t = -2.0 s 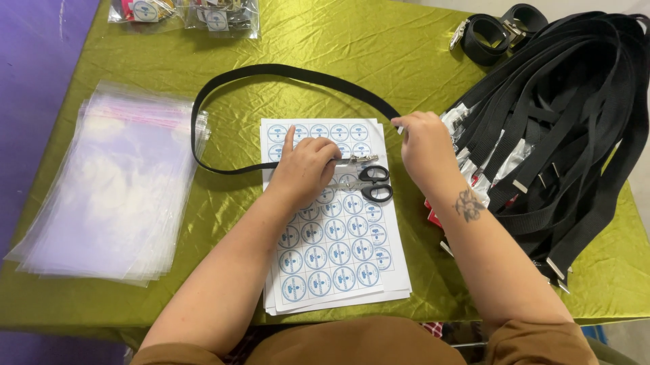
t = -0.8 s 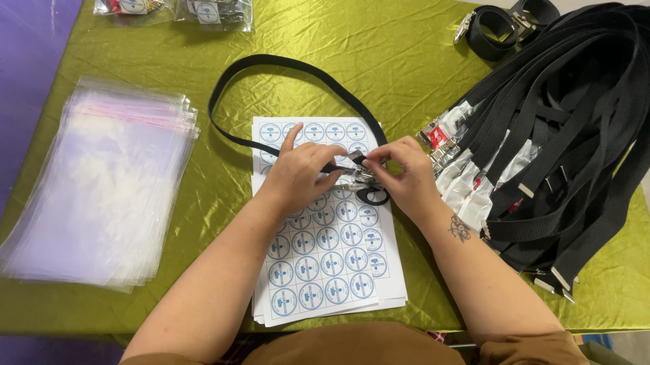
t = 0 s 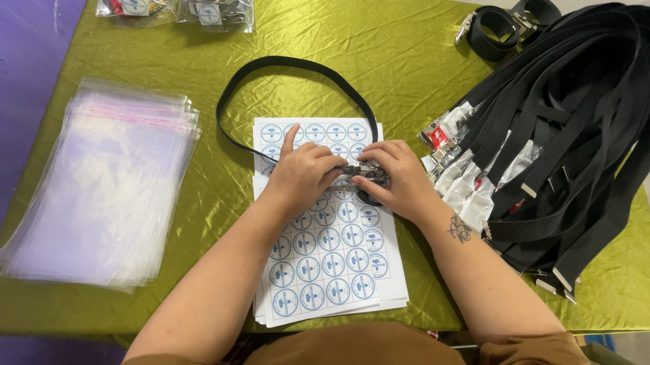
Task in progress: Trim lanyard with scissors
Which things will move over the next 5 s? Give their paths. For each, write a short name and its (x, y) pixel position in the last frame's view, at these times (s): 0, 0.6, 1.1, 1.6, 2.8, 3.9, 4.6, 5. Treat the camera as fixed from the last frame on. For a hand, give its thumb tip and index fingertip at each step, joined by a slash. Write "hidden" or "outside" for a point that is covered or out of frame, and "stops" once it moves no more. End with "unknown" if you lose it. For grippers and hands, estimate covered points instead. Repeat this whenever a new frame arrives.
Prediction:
black strap with metal buckle: (298, 115) (300, 115) (305, 113) (311, 116) (333, 123) (335, 130) (331, 133) (333, 134)
right hand: (355, 178)/(359, 159) (358, 175)/(358, 156) (361, 174)/(360, 158) (372, 164)/(366, 159) (380, 159)/(375, 154) (376, 159)/(370, 145) (365, 165)/(360, 157) (365, 162)/(359, 153)

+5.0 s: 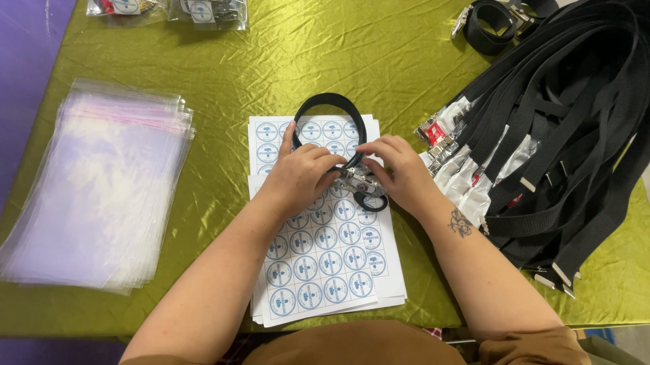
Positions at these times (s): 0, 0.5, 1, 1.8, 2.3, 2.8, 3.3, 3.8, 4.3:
black strap with metal buckle: (330, 132) (332, 133) (352, 118) (292, 90) (337, 111) (355, 132) (360, 136) (356, 137) (354, 137)
black-handled scissors: (363, 194) (363, 194) (363, 194) (362, 181) (345, 219) (349, 224) stops
left hand: (338, 171)/(342, 163) (339, 170)/(341, 163) (347, 161)/(332, 119) (311, 136)/(305, 117) (317, 155)/(331, 148) (327, 171)/(330, 133) (291, 144)/(290, 132) (313, 154)/(313, 153) (319, 164)/(322, 142)
right hand: (364, 159)/(357, 150) (349, 179)/(347, 161) (363, 155)/(361, 138) (360, 187)/(358, 175) (338, 221)/(333, 208) (355, 171)/(349, 157) (358, 171)/(354, 166) (348, 175)/(346, 169) (360, 173)/(359, 169)

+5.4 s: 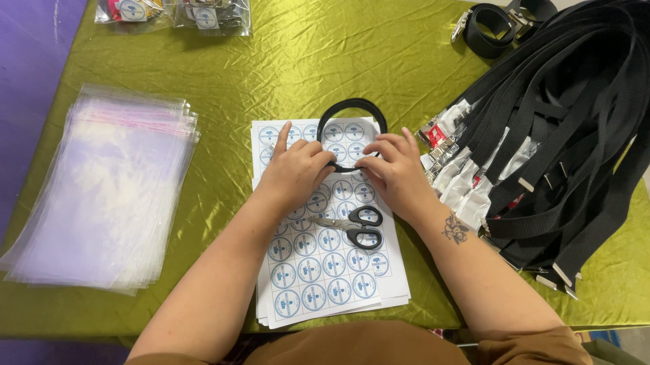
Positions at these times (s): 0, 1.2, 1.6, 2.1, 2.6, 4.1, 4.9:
black strap with metal buckle: (351, 135) (352, 146) (345, 149) (350, 150) (344, 148) (349, 152) (352, 155)
left hand: (332, 166)/(331, 159) (327, 175)/(335, 153) (306, 162)/(322, 142) (316, 164)/(324, 148) (327, 173)/(330, 169) (315, 168)/(324, 157) (313, 165)/(321, 151)
right hand: (361, 168)/(359, 165) (345, 181)/(342, 173) (355, 176)/(350, 171) (348, 178)/(347, 172) (340, 190)/(340, 172) (354, 180)/(352, 174) (348, 180)/(352, 173)

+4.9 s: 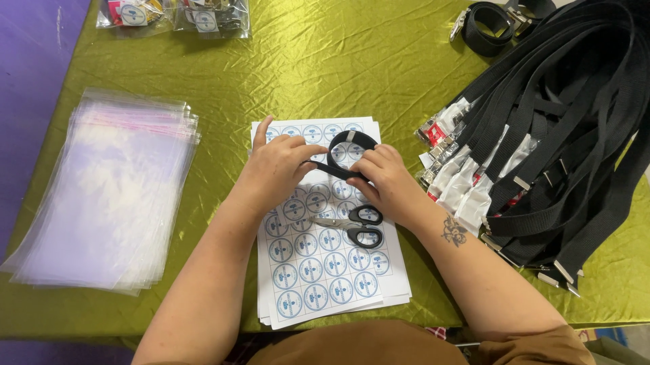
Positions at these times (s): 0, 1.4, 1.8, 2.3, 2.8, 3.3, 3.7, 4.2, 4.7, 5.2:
black strap with metal buckle: (351, 154) (346, 145) (350, 144) (349, 144) (350, 138) (350, 138) (351, 137) (358, 134) stops
clear plastic bag: hidden hidden hidden hidden (102, 194) (86, 182) (82, 165) (214, 86) (261, 106) (259, 104)
left hand: (313, 165)/(321, 151) (323, 170)/(326, 147) (330, 168)/(331, 151) (327, 161)/(332, 149) (196, 130)/(160, 116) (155, 122)/(160, 125) (166, 129)/(153, 133) (283, 124)/(283, 122) (295, 138)/(298, 131) (283, 142)/(293, 135)
right hand: (347, 179)/(352, 172) (361, 169)/(354, 160) (357, 171)/(358, 161) (351, 177)/(357, 164) (356, 164)/(359, 157) (355, 163)/(358, 156) (352, 163)/(359, 156) (359, 157)/(365, 152) (360, 159)/(371, 153) (364, 159)/(367, 140)

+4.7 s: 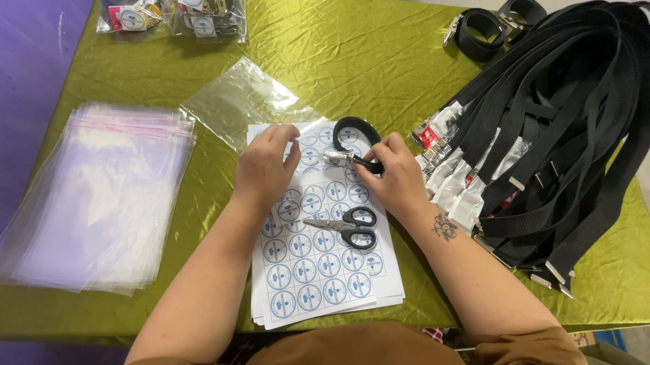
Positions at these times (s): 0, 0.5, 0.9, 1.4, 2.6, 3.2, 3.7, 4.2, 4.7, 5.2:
black strap with metal buckle: (356, 144) (355, 141) (353, 139) (355, 143) (327, 148) (323, 136) (331, 127) (347, 129) (320, 137) (338, 131)
clear plastic bag: (259, 114) (258, 111) (274, 105) (285, 103) (299, 123) (299, 114) (311, 113) (329, 114) (320, 132) (347, 143)
left hand: (293, 146)/(296, 139) (281, 149)/(291, 142) (287, 149)/(296, 126) (316, 158)/(340, 143) (320, 150)/(314, 140) (303, 152)/(310, 121) (320, 167)/(320, 120) (358, 192)/(343, 148) (274, 130)/(311, 117) (338, 164)/(354, 137)
right hand: (358, 166)/(368, 161) (361, 166)/(364, 147) (364, 157)/(364, 143) (360, 160)/(375, 134) (333, 185)/(379, 131) (346, 170)/(350, 147) (348, 171)/(347, 147) (354, 171)/(350, 164) (338, 186)/(325, 178) (347, 177)/(340, 169)

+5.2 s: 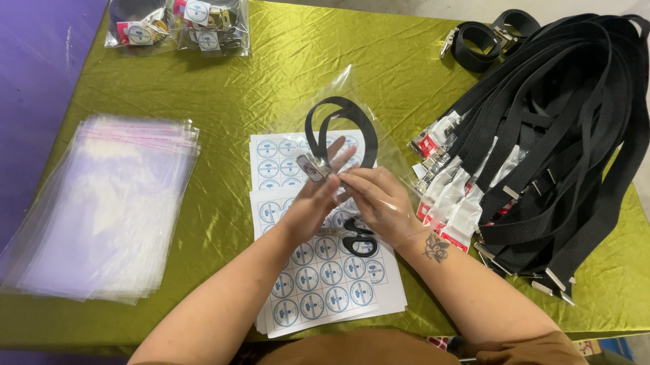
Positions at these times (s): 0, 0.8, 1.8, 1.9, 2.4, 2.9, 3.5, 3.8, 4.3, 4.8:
black strap with metal buckle: (339, 139) (335, 152) (343, 159) (343, 158) (338, 156) (335, 153) (336, 152) (343, 149) (328, 152) (299, 128)
clear plastic bag: (347, 150) (350, 169) (360, 182) (361, 181) (354, 172) (351, 169) (353, 170) (357, 168) (351, 162) (334, 130)
left hand: (339, 171)/(354, 145) (274, 151)/(320, 128) (315, 154)/(344, 137) (316, 156)/(343, 137) (306, 154)/(323, 127) (304, 154)/(319, 124) (326, 165)/(327, 131) (306, 149)/(306, 130) (320, 175)/(322, 154) (317, 176)/(311, 175)
right hand: (348, 184)/(341, 176) (340, 190)/(335, 184) (330, 205)/(331, 195) (331, 201)/(329, 193) (335, 198)/(342, 190) (340, 194)/(336, 186) (344, 193)/(340, 185) (347, 184)/(346, 179) (362, 175)/(351, 152) (387, 163)/(378, 162)

